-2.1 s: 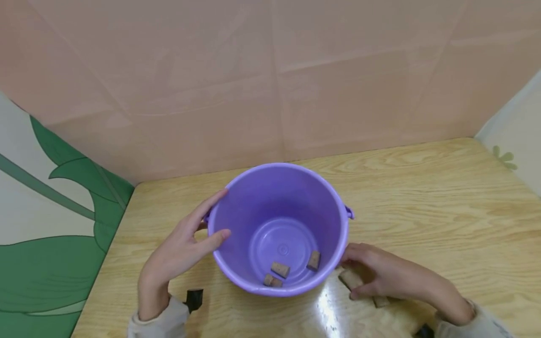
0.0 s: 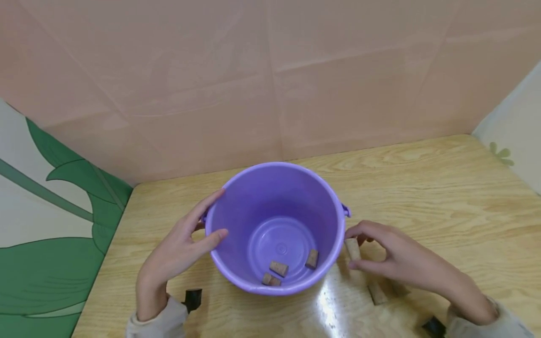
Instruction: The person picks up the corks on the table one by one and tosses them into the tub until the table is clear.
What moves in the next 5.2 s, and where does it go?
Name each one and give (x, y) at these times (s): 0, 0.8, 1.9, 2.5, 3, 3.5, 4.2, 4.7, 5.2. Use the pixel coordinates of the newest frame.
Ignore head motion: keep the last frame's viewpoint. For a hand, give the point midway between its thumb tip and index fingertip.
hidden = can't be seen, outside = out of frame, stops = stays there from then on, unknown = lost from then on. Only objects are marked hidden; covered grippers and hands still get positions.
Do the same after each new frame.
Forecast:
tan cork: (353, 250) (367, 231) (363, 209) (337, 216) (318, 219) (304, 222) (300, 226) (296, 216) (294, 214)
right hand: (355, 255) (371, 238) (365, 211) (340, 220) (322, 225) (308, 227) (301, 231) (298, 221) (298, 216)

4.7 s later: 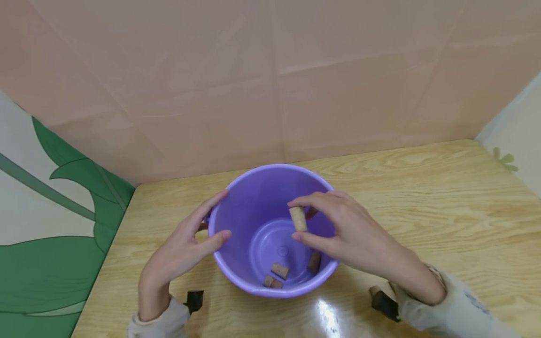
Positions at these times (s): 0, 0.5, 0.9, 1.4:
tan cork: (298, 219) (297, 216) (300, 246) (300, 246)
right hand: (301, 223) (300, 219) (302, 218) (320, 229)

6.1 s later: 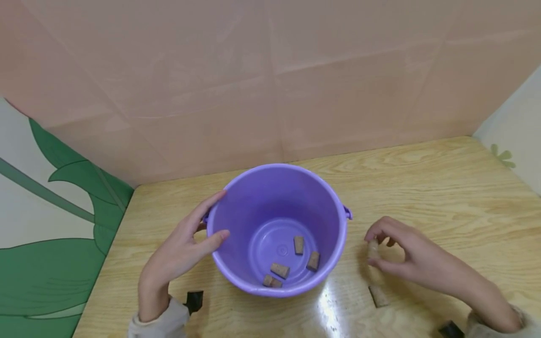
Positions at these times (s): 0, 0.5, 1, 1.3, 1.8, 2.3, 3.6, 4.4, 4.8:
tan cork: (374, 251) (369, 244) (372, 228) (371, 218) (345, 221) (321, 226) (303, 231) (302, 232) (281, 258)
right hand: (378, 256) (376, 249) (382, 238) (380, 228) (357, 232) (332, 240) (309, 243) stops

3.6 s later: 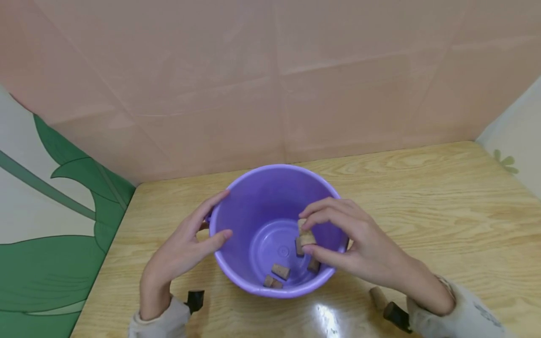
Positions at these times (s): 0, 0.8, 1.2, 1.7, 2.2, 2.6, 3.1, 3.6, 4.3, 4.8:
tan cork: (306, 233) (306, 234) (283, 259) stops
right hand: (312, 245) (312, 245) (313, 244) (332, 237) (358, 236) (372, 239) (373, 250) (370, 270) (372, 291) (376, 298)

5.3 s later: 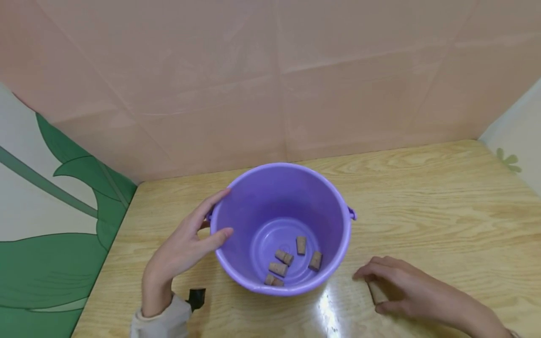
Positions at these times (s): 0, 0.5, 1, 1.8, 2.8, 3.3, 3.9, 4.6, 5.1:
tan cork: (378, 293) (375, 296) (377, 276) (381, 229) (338, 222) (319, 219) (314, 221) stops
right hand: (374, 295) (379, 303) (380, 286) (386, 239) (345, 233) (324, 235) (318, 238) stops

